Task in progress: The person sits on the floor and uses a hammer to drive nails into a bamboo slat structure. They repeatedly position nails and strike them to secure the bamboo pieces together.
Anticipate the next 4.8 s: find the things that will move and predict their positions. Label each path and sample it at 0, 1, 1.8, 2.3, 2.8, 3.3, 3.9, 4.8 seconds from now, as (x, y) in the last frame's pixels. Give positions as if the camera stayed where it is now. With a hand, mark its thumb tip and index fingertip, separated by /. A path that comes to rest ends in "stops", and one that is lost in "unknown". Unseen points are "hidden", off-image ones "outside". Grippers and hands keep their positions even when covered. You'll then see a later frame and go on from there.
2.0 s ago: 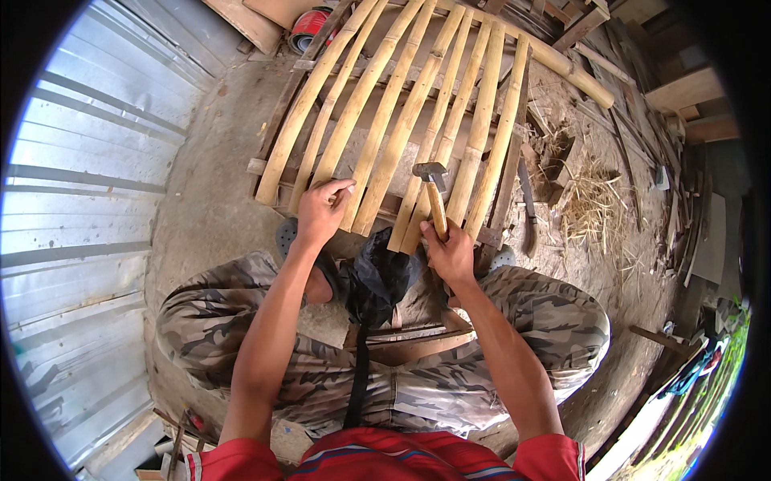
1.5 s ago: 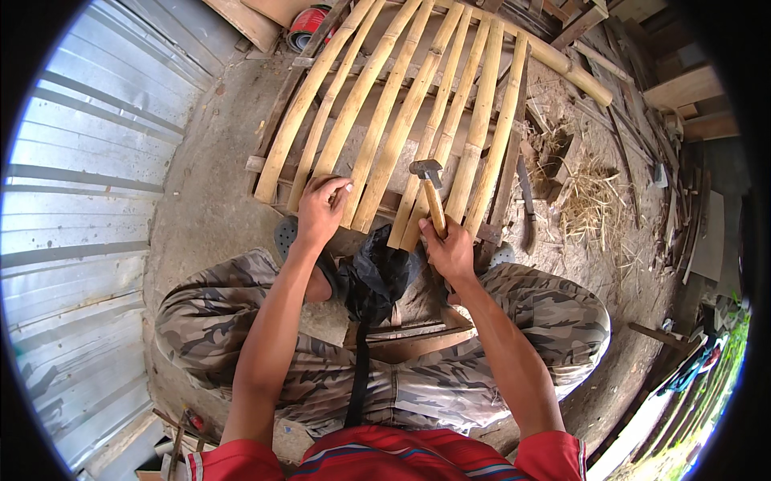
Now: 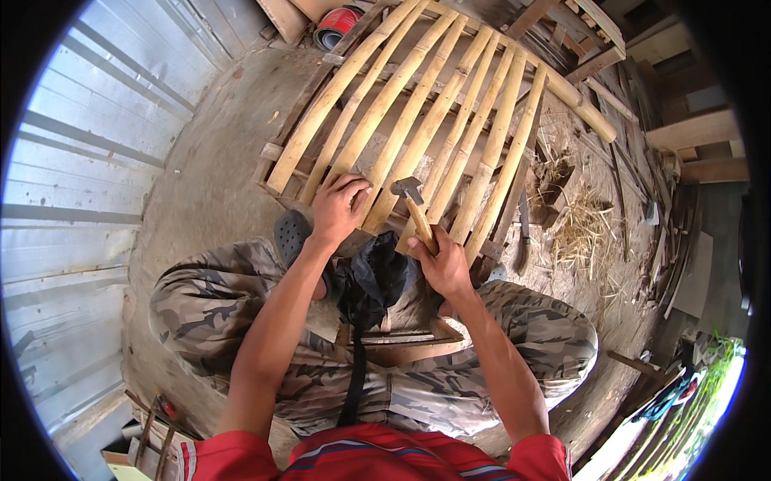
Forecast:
claw hammer with wooden handle: (416, 212) (399, 205) (401, 201) (403, 192) (405, 207) stops
right hand: (412, 239)/(427, 232) (397, 235)/(412, 230) (399, 232)/(416, 230) (399, 225)/(418, 229) (398, 235)/(414, 234) (395, 228)/(411, 233) stops

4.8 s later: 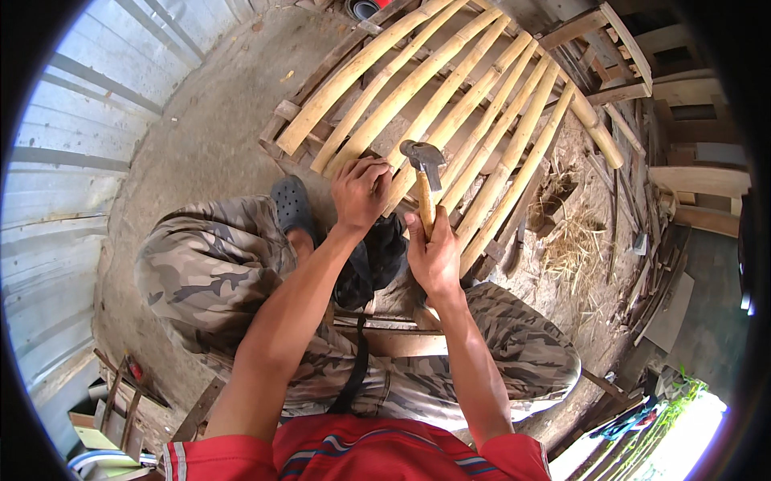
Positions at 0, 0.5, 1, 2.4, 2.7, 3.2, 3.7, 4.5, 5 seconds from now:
claw hammer with wooden handle: (425, 189) (445, 187) (423, 196) (425, 188) (423, 187) (420, 186) (430, 189) (445, 194) (400, 208)
left hand: (388, 171)/(387, 168) (370, 172)/(375, 156) (349, 148)/(335, 131) (353, 149)/(337, 129) (356, 149)/(340, 129) (354, 150)/(337, 133) (352, 149)/(334, 130) (355, 152)/(337, 134) (350, 145)/(334, 130)
right hand: (406, 215)/(423, 219) (428, 210)/(439, 223) (411, 222)/(423, 230) (409, 216)/(427, 218) (411, 214)/(427, 216) (407, 213)/(423, 223) (409, 210)/(433, 216) (445, 239)/(452, 227) (427, 236)/(428, 206)

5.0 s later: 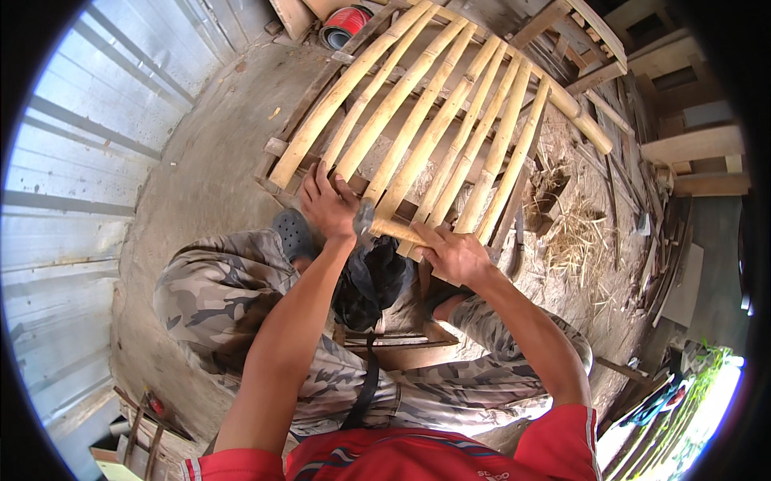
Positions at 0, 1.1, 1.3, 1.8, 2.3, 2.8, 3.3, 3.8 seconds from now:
claw hammer with wooden handle: (392, 227) (415, 190) (435, 212) (398, 212) (412, 200) (421, 211) (391, 217) (399, 205)
right hand: (420, 251)/(417, 222) (428, 231)/(439, 213) (425, 242)/(435, 222) (402, 247)/(416, 246) (407, 242)/(420, 240) (407, 247)/(420, 247) (390, 252)/(407, 252) (395, 243)/(410, 250)

